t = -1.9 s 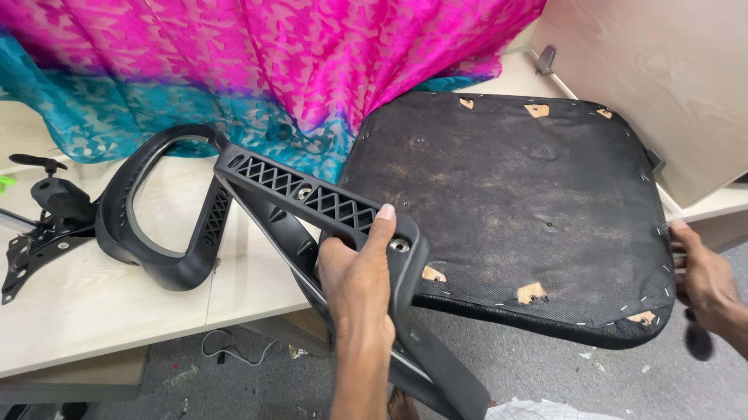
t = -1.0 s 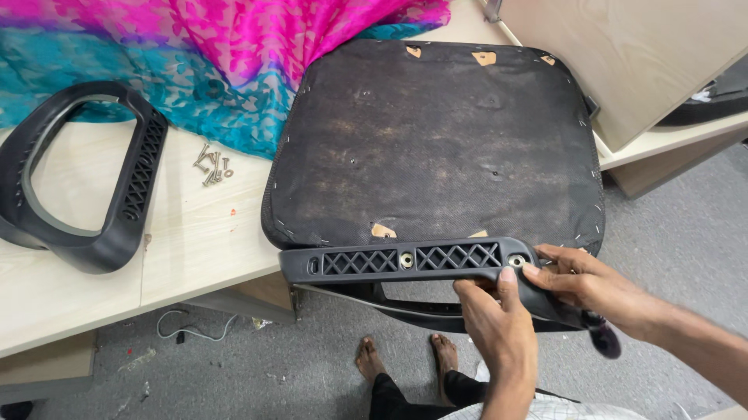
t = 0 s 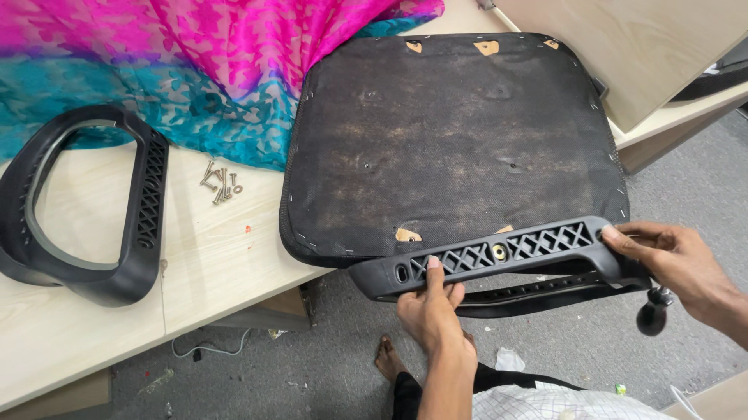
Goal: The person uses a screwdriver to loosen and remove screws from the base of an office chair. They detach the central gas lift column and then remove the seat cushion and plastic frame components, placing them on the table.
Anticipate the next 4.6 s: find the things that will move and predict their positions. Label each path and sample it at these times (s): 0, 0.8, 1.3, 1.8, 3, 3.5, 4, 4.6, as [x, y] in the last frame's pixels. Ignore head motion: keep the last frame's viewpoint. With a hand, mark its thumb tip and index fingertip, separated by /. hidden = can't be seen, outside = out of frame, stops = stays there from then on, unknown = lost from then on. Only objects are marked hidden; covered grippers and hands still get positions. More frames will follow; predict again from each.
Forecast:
black plastic loop armrest: [499, 253] [483, 148] [198, 147] [79, 92] outside outside outside [89, 194]
black plastic loop armrest: [150, 192] [150, 192] [150, 192] [150, 192] outside [6, 200] [130, 132] [261, 109]
black-handled screwdriver: [656, 306] hidden hidden [442, 138] [446, 116] stops
left hand: [430, 266]/[438, 274] [475, 141]/[424, 133] [282, 141]/[190, 141] [208, 149]/[120, 102] [42, 252]/outside outside outside [128, 209]/[98, 194]
right hand: [607, 238]/[610, 242] [588, 168]/[578, 200] [350, 183]/[365, 213] [470, 86]/[470, 98] [98, 245]/[157, 220] [153, 240]/[165, 213] [293, 198]/[290, 152] [444, 230]/[430, 184]

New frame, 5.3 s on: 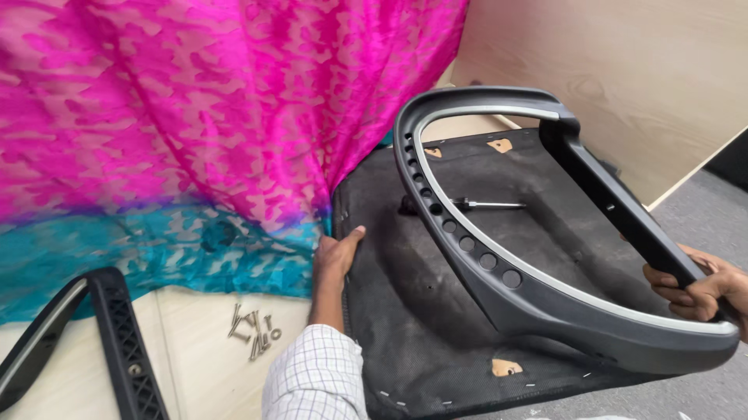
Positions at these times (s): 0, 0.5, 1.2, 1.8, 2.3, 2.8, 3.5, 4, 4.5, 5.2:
black plastic loop armrest: [611, 207] [603, 179] [603, 179] [603, 179] [603, 179] [603, 179] [538, 149] [650, 170] [655, 346] [602, 343]
black chair seat cushion: [497, 268] [511, 255] [510, 247] [518, 279] [473, 264] [460, 247] [463, 236] [464, 240] [456, 247] [472, 237]
left hand: [364, 229]/[327, 239] [365, 225]/[331, 223] [358, 192]/[328, 224] [349, 246]/[317, 280] [318, 269]/[304, 304] [314, 259]/[302, 298] [316, 247]/[284, 266] [396, 340]/[347, 326] [387, 370]/[351, 340] [524, 366]/[480, 321]
right hand: [688, 303]/[631, 249] [662, 203]/[654, 219] [637, 208]/[637, 222] [630, 198]/[627, 207] [557, 173]/[551, 176] [541, 165]/[545, 158] [521, 173]/[530, 150] [627, 189]/[610, 152] [601, 278]/[551, 267] [561, 229]/[553, 191]

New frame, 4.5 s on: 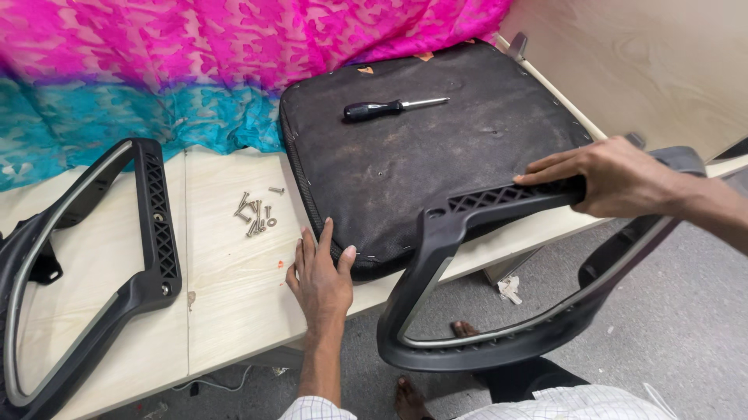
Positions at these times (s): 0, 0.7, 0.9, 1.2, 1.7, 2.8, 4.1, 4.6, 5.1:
black plastic loop armrest: [543, 192] [519, 215] [525, 220] [521, 221] [512, 234] [514, 225] [517, 229] stops
black chair seat cushion: [432, 152] [448, 144] [441, 150] [437, 161] [438, 163] [436, 170] stops
left hand: [355, 248]/[330, 222] [476, 261]/[444, 221] [479, 264]/[450, 222] [476, 267]/[444, 227] [473, 275]/[443, 233] [495, 254]/[460, 219] [499, 254]/[450, 204] [320, 235]/[308, 231] [246, 244]/[231, 239]
right hand: [567, 194]/[519, 179] [543, 151]/[547, 119] [548, 145]/[566, 117] [559, 173]/[568, 141] [604, 195]/[603, 190] [621, 178]/[611, 203] [615, 201]/[643, 185] [538, 179]/[559, 132] [431, 163]/[444, 126]

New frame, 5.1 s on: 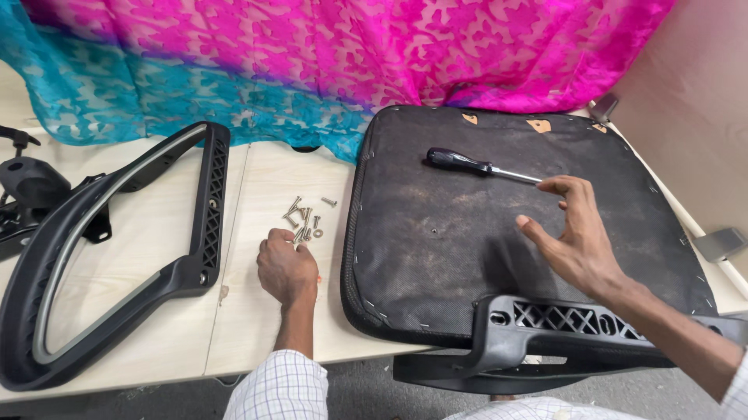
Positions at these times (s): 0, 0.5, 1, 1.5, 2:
black-handled screwdriver: [485, 169] [485, 165] [503, 152] [633, 209] [552, 317]
silver screw: [298, 238] [300, 234] [281, 254] [448, 285] hidden
left hand: [302, 247]/[289, 238] [305, 243]/[293, 237] [288, 243]/[285, 246] [460, 282]/[462, 280] [489, 285]/[483, 295]
right hand: [522, 221]/[545, 186] [487, 171]/[493, 142] [507, 166]/[505, 147] [623, 235]/[623, 212] [552, 351]/[554, 313]

